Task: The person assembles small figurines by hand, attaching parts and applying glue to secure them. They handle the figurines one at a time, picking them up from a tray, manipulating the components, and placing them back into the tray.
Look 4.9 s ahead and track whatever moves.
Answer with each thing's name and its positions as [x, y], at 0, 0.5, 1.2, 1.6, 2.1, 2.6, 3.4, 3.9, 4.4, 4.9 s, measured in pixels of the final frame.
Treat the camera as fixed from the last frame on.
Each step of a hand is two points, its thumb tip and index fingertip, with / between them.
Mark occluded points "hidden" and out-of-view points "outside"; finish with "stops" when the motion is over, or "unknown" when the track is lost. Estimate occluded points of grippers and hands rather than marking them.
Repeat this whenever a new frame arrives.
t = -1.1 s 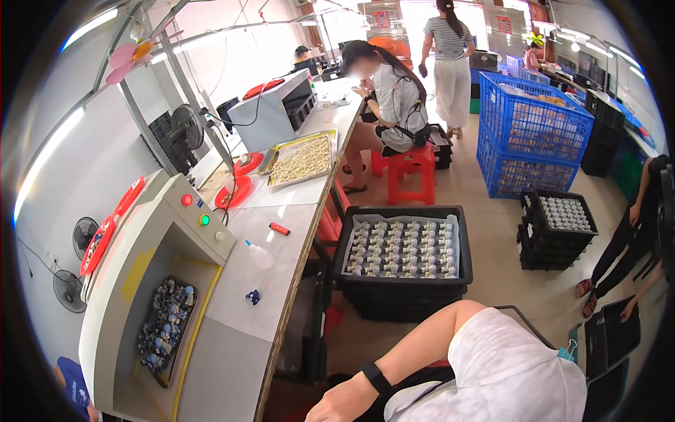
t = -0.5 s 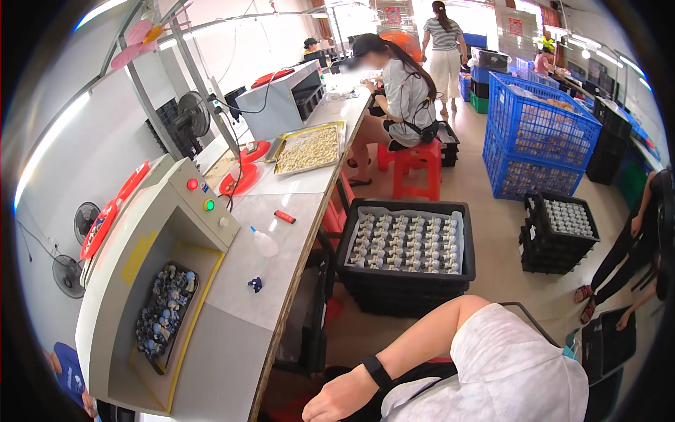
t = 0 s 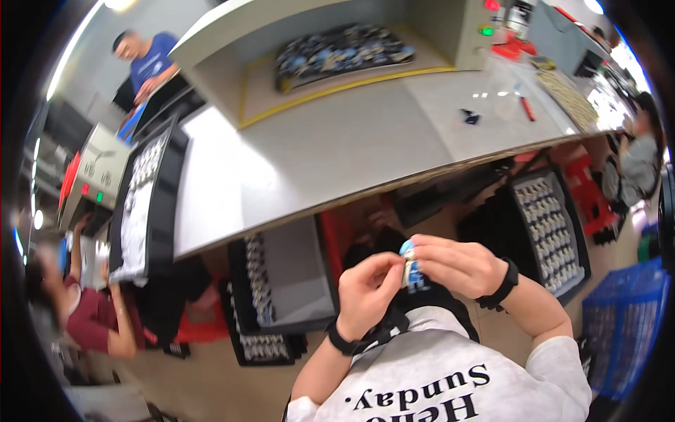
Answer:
small blue-haired figurine: [411, 266] [385, 261] [364, 256] hidden hidden hidden hidden hidden hidden hidden
left hand: [400, 268]/[403, 258] [376, 259]/[376, 235] [355, 255]/[352, 240] [272, 229]/[267, 227] [259, 192]/[257, 193] [260, 191]/[262, 194] [352, 267]/[353, 262] [438, 231]/[444, 228] [502, 197]/[508, 194] [615, 313]/[619, 313]
right hand: [433, 271]/[425, 257] [406, 268]/[400, 251] [377, 270]/[377, 253] [410, 243]/[409, 233] [424, 256]/[425, 253] [429, 263]/[429, 258] [476, 260]/[477, 254] [512, 199]/[511, 198] [599, 257]/[598, 256] [599, 388]/[600, 385]

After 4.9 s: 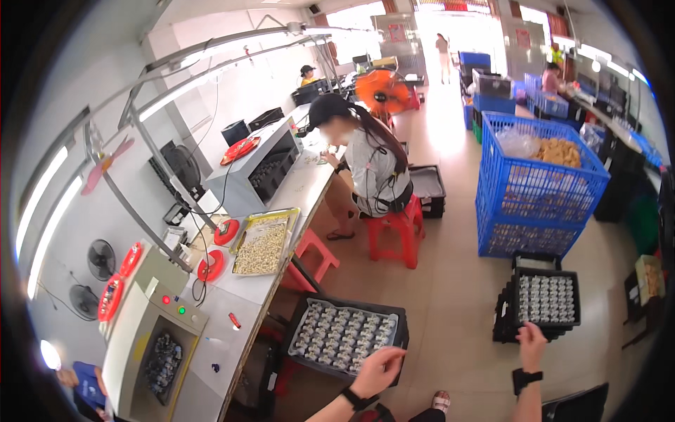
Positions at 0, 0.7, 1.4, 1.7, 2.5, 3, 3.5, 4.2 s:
left hand: [393, 362]/[399, 354] [464, 285]/[469, 277] [375, 239]/[374, 234] [365, 251]/[361, 245] [368, 339]/[361, 343] [371, 305]/[367, 311] [395, 296]/[391, 303] [392, 298]/[389, 304]
right hand: [523, 330]/[524, 325] [569, 306]/[568, 305] [453, 208]/[451, 206] [403, 214]/[399, 214] [308, 285]/[305, 290] [287, 288]/[286, 295] [284, 289]/[283, 295] [290, 294]/[289, 301]

